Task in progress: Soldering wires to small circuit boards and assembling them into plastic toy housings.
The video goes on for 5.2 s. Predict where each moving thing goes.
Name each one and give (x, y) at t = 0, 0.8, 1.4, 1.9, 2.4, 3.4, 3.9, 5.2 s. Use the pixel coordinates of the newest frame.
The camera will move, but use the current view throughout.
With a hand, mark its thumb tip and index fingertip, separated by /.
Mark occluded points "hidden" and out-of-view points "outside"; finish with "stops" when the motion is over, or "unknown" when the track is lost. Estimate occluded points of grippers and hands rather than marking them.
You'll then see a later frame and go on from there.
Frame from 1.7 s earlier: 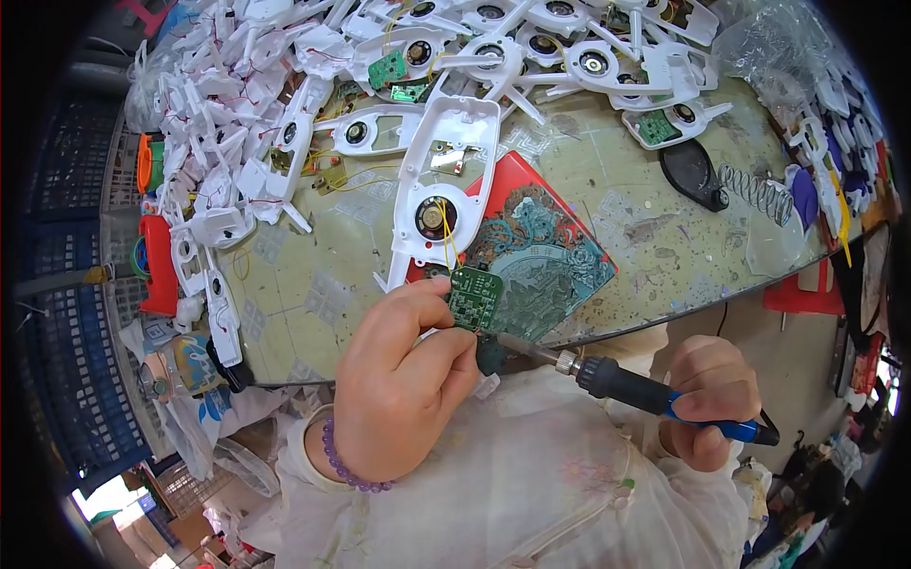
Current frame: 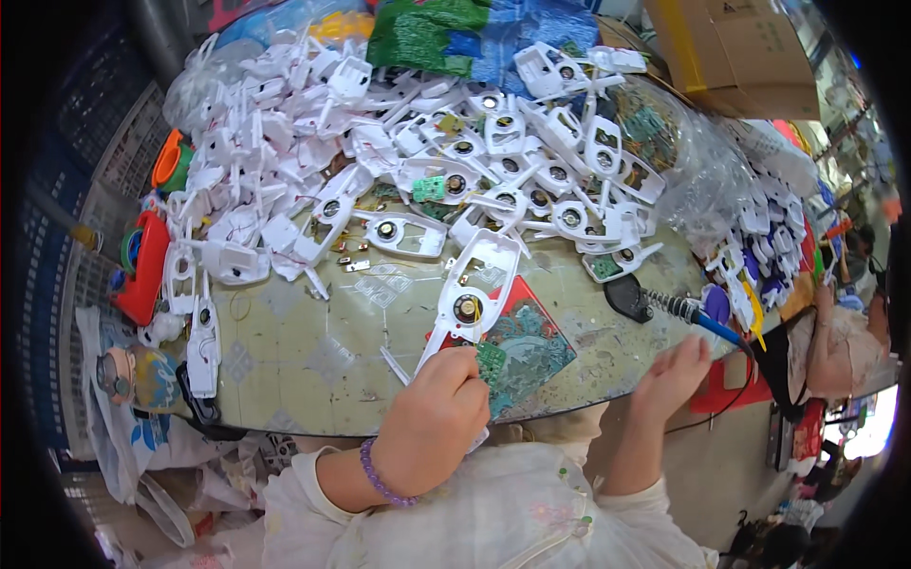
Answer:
white toy front housing with speaker: (475, 287) (414, 292) (386, 336) (373, 357) (367, 343) (375, 339) (396, 308) (381, 431)
small green circuit board: (490, 360) (368, 352) (392, 349) (409, 346) (409, 346) (409, 346) hidden (386, 370)
white toy back housing: (475, 438) (356, 421) (367, 401) (366, 403) (368, 398) (370, 387) (383, 373) (387, 357)
large cardboard box: (733, 54) (733, 54) (733, 54) (733, 54) (795, 122) (760, 101) stops
left hand: (477, 402)/(478, 395) (357, 388)/(356, 380) (330, 347)/(326, 320) (349, 362)/(336, 330) (355, 371)/(335, 345) (344, 385)/(318, 365) (382, 403)/(342, 363) (377, 365)/(321, 323)
right hand: (690, 332)/(692, 328) (441, 302)/(438, 256) (400, 393)/(370, 354) (754, 249)/(776, 212) (809, 165)/(818, 185) (402, 250)/(389, 220) (368, 335)/(392, 265) (394, 458)/(370, 402)

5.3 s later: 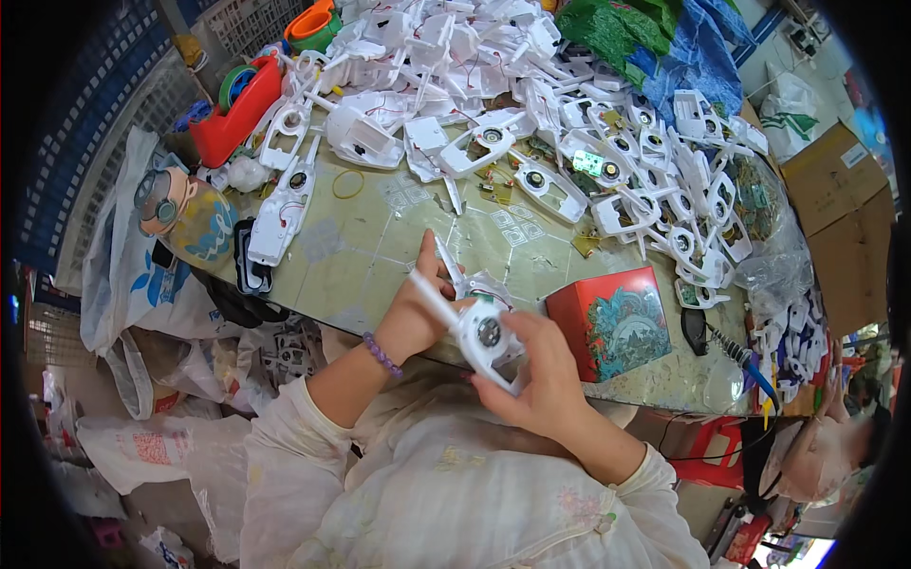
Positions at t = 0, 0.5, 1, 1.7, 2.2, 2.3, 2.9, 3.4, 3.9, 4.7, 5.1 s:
white toy front housing with speaker: (497, 347) (477, 319) (280, 381) hidden hidden hidden hidden hidden hidden hidden hidden
white toy back housing: (481, 290) (466, 300) (276, 381) hidden hidden hidden hidden hidden hidden hidden hidden
white toy front housing with speaker: (477, 144) (477, 144) (477, 144) (477, 144) (481, 138) (483, 136) (488, 136) (616, 270) (623, 314) (645, 304) (623, 324)
small green circuit board: hidden hidden hidden hidden hidden hidden hidden (667, 345) (677, 330) (675, 336) (666, 346)
left hand: (472, 306)/(424, 234) (466, 293)/(459, 262) (269, 371)/(261, 369) (336, 218)/(332, 192) (483, 168)/(463, 113) (483, 162)/(461, 106) (469, 119)/(496, 124) (621, 253)/(629, 248) (592, 267)/(595, 226) (586, 381)/(610, 356) (559, 365)/(587, 342)
right hand: (484, 377)/(506, 314) (462, 357)/(499, 295) (488, 423)/(484, 396) (483, 422)/(480, 408) (501, 434)/(500, 422) (502, 435)/(500, 423) (536, 435)/(536, 414) (648, 355)/(676, 325) (668, 340)/(683, 313) (657, 333)/(672, 307) (647, 346)/(657, 321)

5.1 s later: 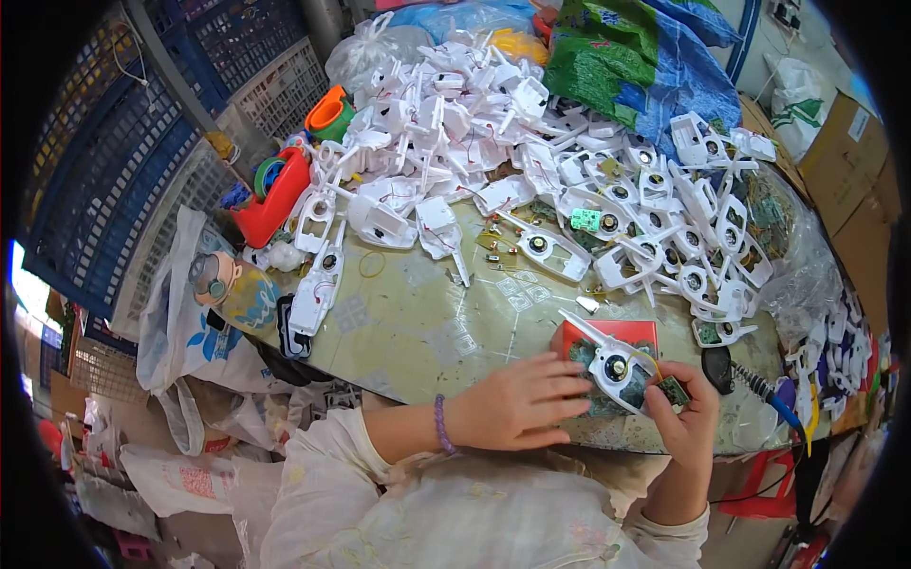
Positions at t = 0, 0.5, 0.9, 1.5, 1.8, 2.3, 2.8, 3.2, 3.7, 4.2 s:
white toy front housing with speaker: (623, 376) (623, 374) (619, 376) (627, 374) (627, 343) stops
small green circuit board: (670, 393) (673, 394) (675, 388) (632, 406) (596, 394) (601, 389) stops
white toy back housing: (438, 228) (438, 230) (421, 230) (515, 419) (527, 426) (528, 423) (524, 423) (528, 426) (527, 427) (531, 412)
left hand: (558, 420)/(582, 397) (430, 235)/(441, 227) (394, 200)/(397, 197) (502, 406)/(505, 398) (518, 408)/(523, 399) (527, 418)/(529, 409) (527, 417)/(532, 406) (531, 424)/(537, 412) (530, 415)/(536, 409) (532, 416)/(536, 407)
right hand: (650, 395)/(658, 369) (651, 394)/(664, 364) (652, 394)/(677, 348) (618, 426)/(641, 396) (609, 416)/(613, 401) (618, 399)/(617, 384) (619, 402)/(625, 387) (573, 422)/(574, 402) (565, 420)/(575, 407) (560, 437)/(571, 425)

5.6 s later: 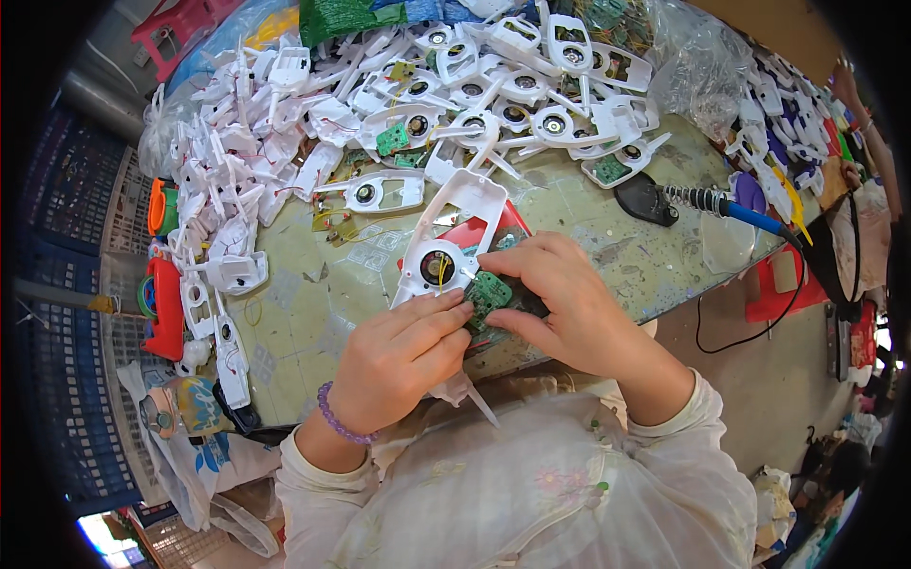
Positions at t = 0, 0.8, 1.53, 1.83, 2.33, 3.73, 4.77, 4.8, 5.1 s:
blue and black soldering iron: (723, 206) (723, 206) (627, 391) (584, 396) (579, 391) (604, 370) (521, 263) stops
left hand: (455, 351)/(459, 334) (454, 351)/(458, 337) (456, 352)/(460, 336) (455, 350)/(459, 336) (460, 346)/(463, 339) (459, 354)/(461, 339) (453, 383)/(462, 367) (453, 383)/(461, 366) (458, 341)/(461, 326)
right hand: (503, 317)/(488, 263) (745, 237)/(762, 239) (695, 451)/(690, 415) (656, 460)/(642, 423) (656, 448)/(641, 417) (631, 437)/(633, 407) (503, 366)/(505, 333) stops

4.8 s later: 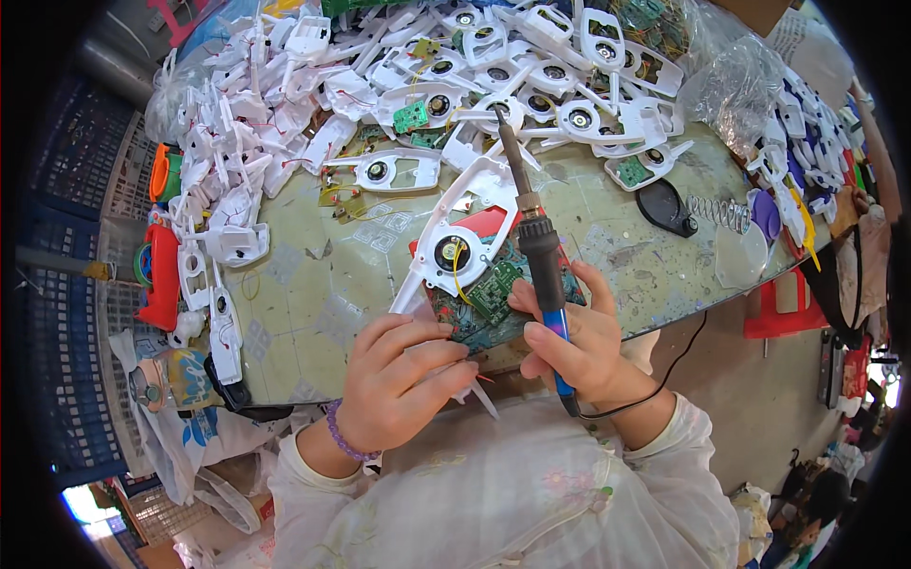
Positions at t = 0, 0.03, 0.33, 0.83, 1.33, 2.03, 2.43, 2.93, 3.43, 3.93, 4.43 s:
blue and black soldering iron: (541, 259) (541, 259) (539, 260) (527, 255) (533, 243) (651, 371) (594, 404) (588, 401) (589, 399) (592, 400) (696, 365)
white toy back housing: (458, 387) (458, 387) (458, 382) (463, 382) (455, 368) stops
left hand: (456, 377)/(468, 361) (456, 376)/(467, 360) (465, 333)/(472, 319) (463, 336)/(467, 324) (457, 333)/(467, 313) (459, 331)/(470, 318) stops
right hand: (511, 363)/(518, 331) (511, 364)/(519, 330) (510, 364)/(521, 328) (509, 364)/(515, 322) (514, 350)/(526, 299) (701, 465)/(689, 416) (638, 484)/(631, 444) (627, 478)/(625, 437) (633, 471)/(627, 433) (639, 471)/(632, 436) (756, 433)/(736, 404)

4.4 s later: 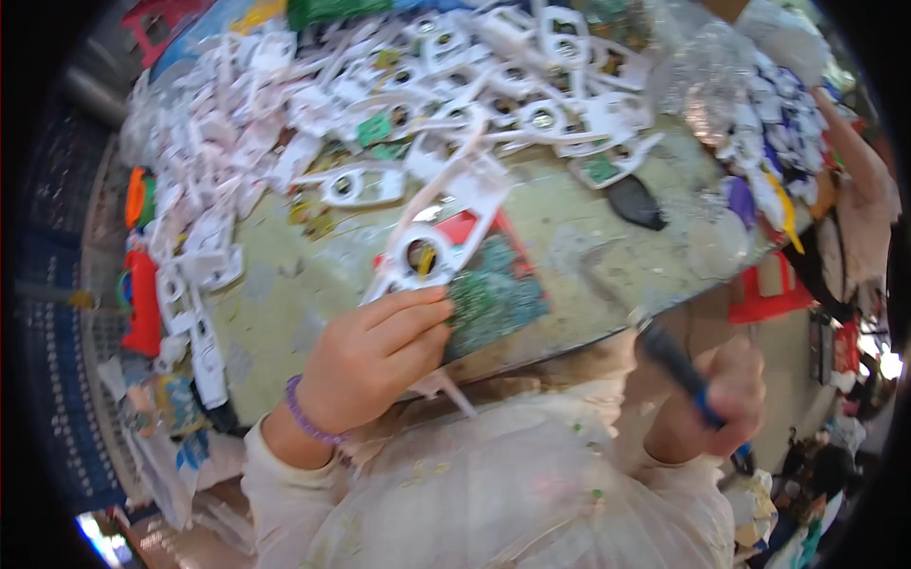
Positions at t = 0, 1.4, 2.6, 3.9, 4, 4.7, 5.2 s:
blue and black soldering iron: (672, 363) (719, 218) stops
white toy front housing with speaker: (438, 230) (404, 261) (380, 393) hidden hidden hidden hidden
small green circuit board: (470, 297) (425, 332) hidden hidden hidden hidden hidden
white toy back housing: (430, 381) (406, 381) (393, 403) hidden hidden hidden hidden
white toy back housing: hidden hidden hidden hidden hidden (290, 320) (432, 365)
left hand: (433, 341)/(438, 331) (388, 364)/(386, 355) (389, 397)/(399, 340) (225, 428)/(202, 435) (215, 364)/(197, 355) (250, 332)/(249, 315) (373, 362)/(368, 348)
right hand: (742, 426)/(719, 398) (433, 208)/(428, 184) (439, 408)/(397, 387) (525, 386)/(503, 388) (515, 383)/(493, 385) (487, 413)/(474, 395) (470, 357)/(461, 344)

